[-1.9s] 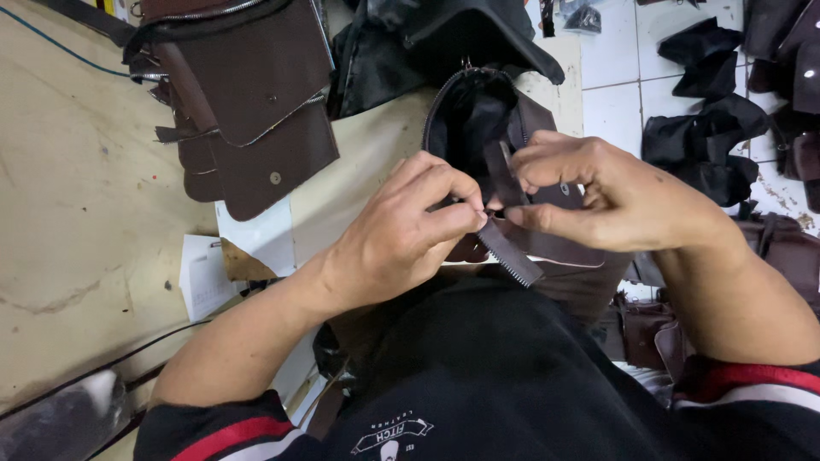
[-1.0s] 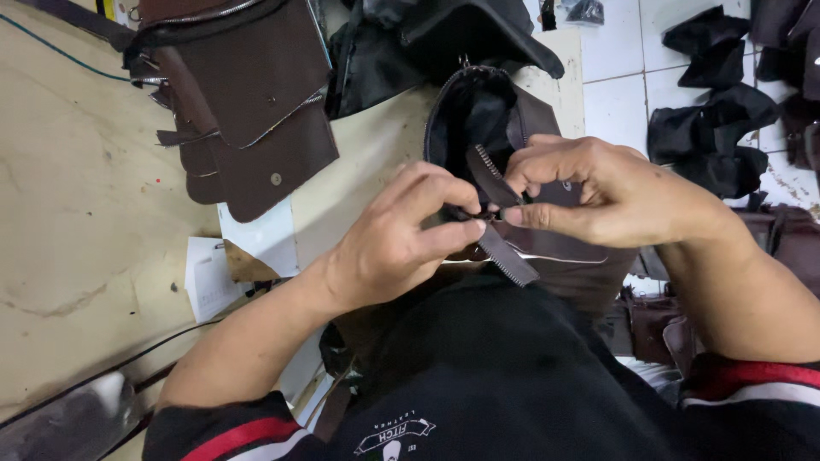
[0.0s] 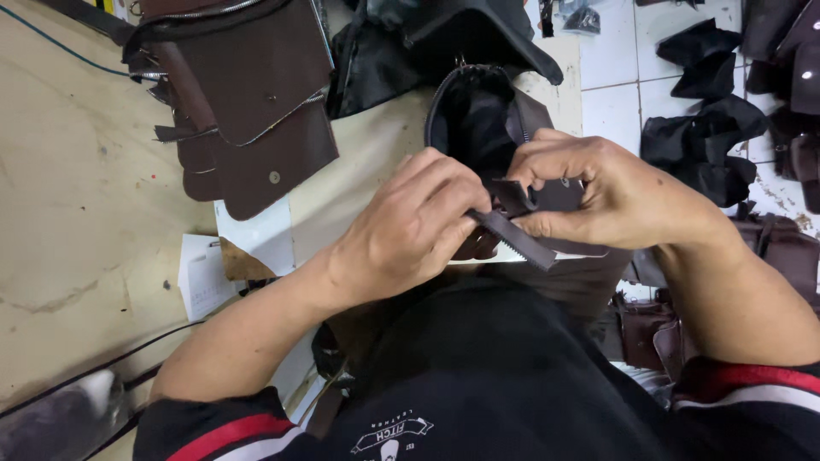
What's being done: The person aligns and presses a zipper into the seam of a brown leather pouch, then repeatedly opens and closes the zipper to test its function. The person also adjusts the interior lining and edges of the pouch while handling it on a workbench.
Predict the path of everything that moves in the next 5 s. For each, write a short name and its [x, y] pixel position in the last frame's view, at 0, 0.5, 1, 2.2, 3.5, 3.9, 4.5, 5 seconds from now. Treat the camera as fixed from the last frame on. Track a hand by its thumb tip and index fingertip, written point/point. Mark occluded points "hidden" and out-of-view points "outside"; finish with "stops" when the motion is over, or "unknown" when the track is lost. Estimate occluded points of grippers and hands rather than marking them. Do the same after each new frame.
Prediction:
brown leather zippered pouch: [502, 164] [502, 164] [502, 167] [499, 208] [496, 219] [495, 214] [513, 229] [514, 231]
left hand: [470, 213]/[478, 205] [475, 217]/[490, 200] [480, 221]/[470, 217] [450, 216]/[468, 204] [408, 189]/[421, 190] [426, 192]/[438, 187] [430, 210]/[464, 199] [433, 226]/[458, 211]
right hand: [514, 230]/[504, 217] [513, 228]/[502, 213] [504, 226]/[503, 218] [501, 199]/[474, 169] [469, 154]/[464, 160] [479, 172]/[472, 172] [494, 213]/[486, 216] [500, 231]/[485, 217]

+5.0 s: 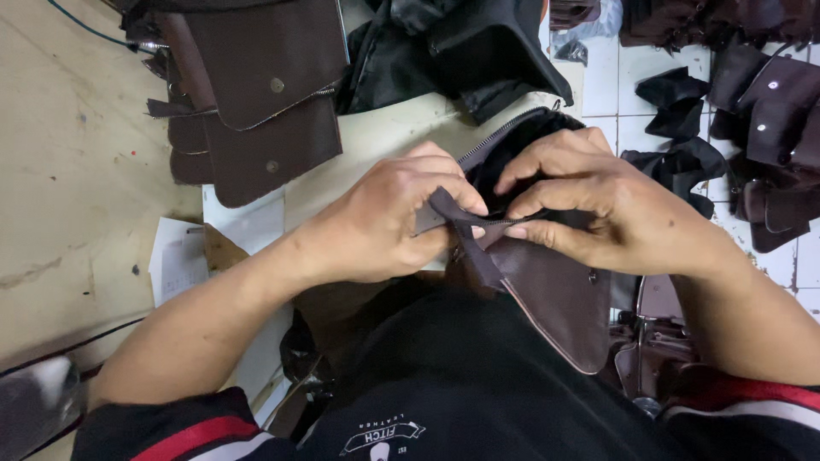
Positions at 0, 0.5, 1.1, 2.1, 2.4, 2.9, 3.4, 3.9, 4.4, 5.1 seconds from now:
brown leather zippered pouch: [532, 241] [522, 227] [526, 225] [523, 234] [524, 231] [530, 232] [525, 227] [522, 221] [519, 219] [524, 210]
left hand: [451, 230]/[478, 217] [465, 216]/[466, 208] [458, 215]/[457, 207] [443, 227]/[445, 215] [458, 227]/[445, 209] [468, 215]/[446, 204] [466, 231]/[450, 226] [442, 239]/[474, 227] [477, 199]/[461, 205] [440, 222]/[480, 207]
right hand: [519, 240]/[503, 225] [523, 219]/[508, 205] [521, 216]/[485, 186] [512, 226]/[502, 201] [513, 221]/[502, 204] [514, 207]/[506, 210] [515, 222]/[514, 215] [509, 234]/[505, 222] [500, 214]/[508, 198] [510, 210]/[501, 195]

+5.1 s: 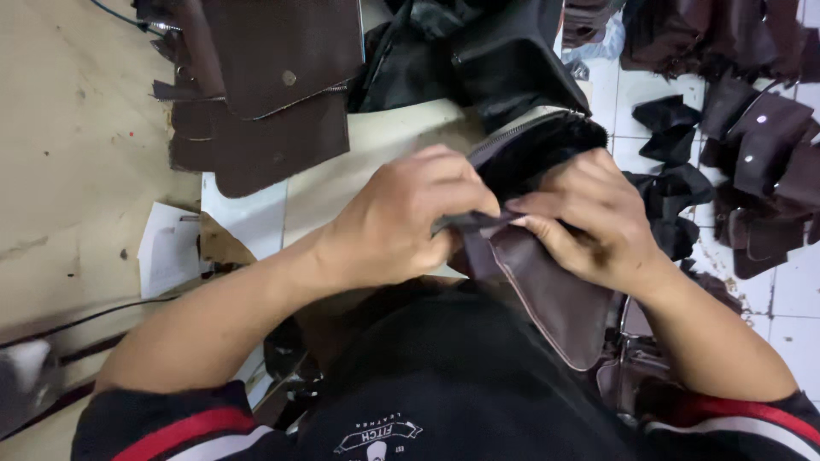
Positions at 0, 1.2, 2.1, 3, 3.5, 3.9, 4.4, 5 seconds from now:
brown leather zippered pouch: [536, 220] [542, 184] [537, 182] [548, 186] [560, 209] [566, 207] [524, 195] [531, 191]
left hand: [450, 226]/[493, 214] [479, 245]/[472, 243] [482, 246]/[478, 240] [479, 164]/[467, 193] [549, 224]/[541, 208] [555, 237]/[534, 229] [527, 247]/[519, 237] [528, 230]/[520, 231]
right hand: [522, 219]/[513, 203] [508, 227]/[513, 242] [498, 237]/[490, 225] [521, 237]/[501, 222] [579, 281]/[567, 207] [589, 260]/[582, 222] [573, 252]/[564, 231] [591, 239]/[606, 238]

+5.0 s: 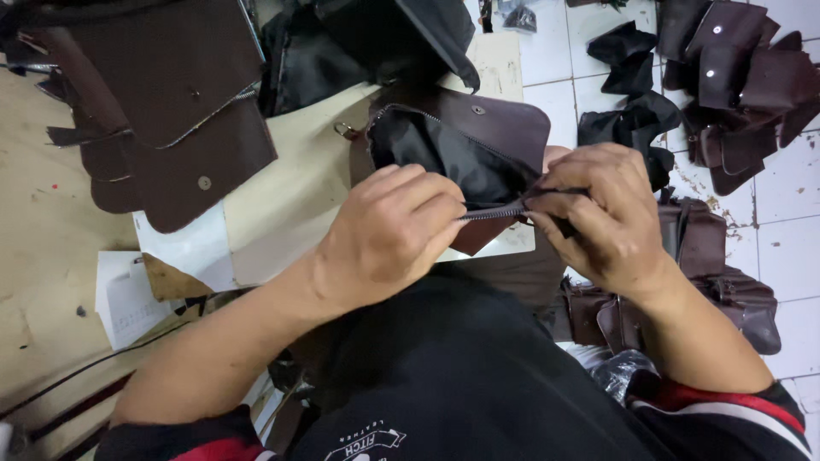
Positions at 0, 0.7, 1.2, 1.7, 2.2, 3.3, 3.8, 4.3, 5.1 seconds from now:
left hand: [461, 211]/[451, 215] [464, 213]/[454, 234] [447, 208]/[441, 225] [448, 217]/[440, 229] [459, 211]/[444, 212] [441, 224]/[444, 231] [416, 233]/[410, 215] [416, 216]/[417, 197] [429, 201]/[424, 199]
right hand: [527, 207]/[542, 203] [529, 220]/[545, 219] [519, 227]/[517, 193] [524, 221]/[519, 200] [511, 236]/[503, 191] [479, 259]/[465, 232] [504, 243]/[504, 194] [505, 228]/[508, 202] [520, 214]/[527, 195]

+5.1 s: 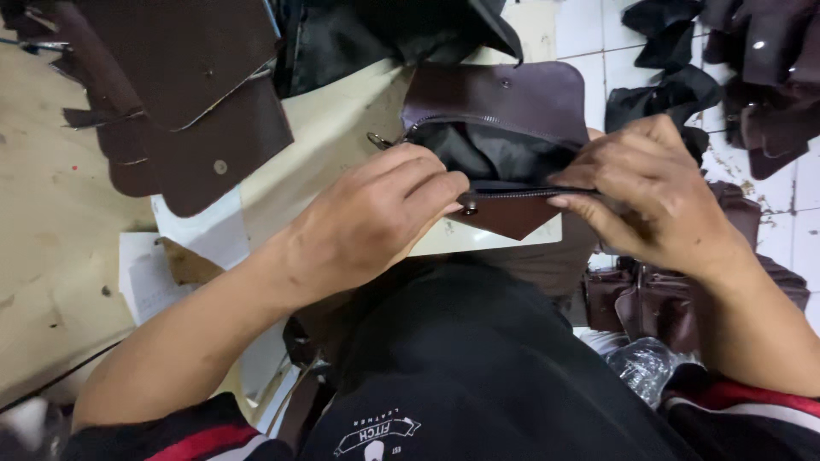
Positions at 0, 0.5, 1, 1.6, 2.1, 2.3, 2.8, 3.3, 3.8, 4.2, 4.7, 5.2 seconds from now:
brown leather zippered pouch: [496, 156] [496, 157] [490, 164] [487, 169] [490, 167] [487, 169] [485, 170] [484, 171] [483, 173] [481, 173] [475, 168] [473, 171]
left hand: [457, 193]/[452, 191] [458, 188]/[459, 191] [458, 147]/[454, 149] [473, 143]/[463, 148] [472, 144]/[460, 151] [470, 165]/[468, 146] [469, 148]/[461, 157] [469, 149]/[458, 156] [469, 174]/[463, 169] [468, 173]/[469, 164] [446, 166]/[446, 162] [489, 168]/[468, 174]
right hand: [552, 206]/[561, 185] [520, 214]/[522, 184] [552, 156]/[549, 157] [522, 164]/[515, 160] [510, 159]/[509, 160] [511, 177]/[501, 159] [505, 175]/[503, 170] [501, 174]/[501, 174] [488, 175]/[481, 170] [482, 179]/[492, 176] [542, 176]/[549, 173] [494, 177]/[496, 176]

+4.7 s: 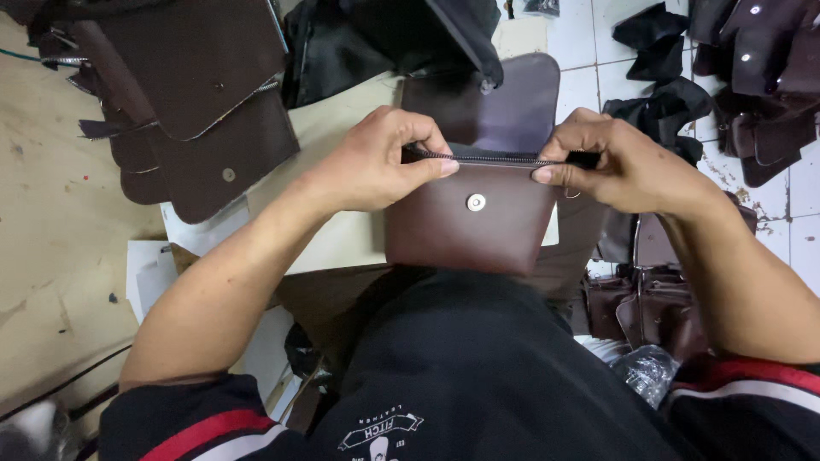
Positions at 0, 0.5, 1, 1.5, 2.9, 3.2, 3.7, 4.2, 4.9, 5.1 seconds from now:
brown leather zippered pouch: [474, 173] [472, 176] [479, 168] [498, 196] [485, 178] [478, 151] [470, 159] [467, 156] [465, 158] [461, 160]
left hand: [447, 170]/[447, 167] [488, 173]/[468, 178] [436, 151]/[423, 163] [444, 149]/[442, 168] [432, 149]/[427, 166] [419, 188]/[434, 186] [440, 227]/[444, 220] [414, 185]/[420, 189] [410, 176]/[412, 176] [418, 181]/[419, 176]
right hand: [538, 179]/[545, 177] [493, 180]/[494, 180] [541, 165]/[540, 168] [580, 157]/[576, 158] [575, 142]/[576, 141] [572, 181]/[556, 180] [531, 202]/[510, 210] [556, 180]/[519, 177] [549, 167]/[555, 164] [522, 172]/[533, 166]

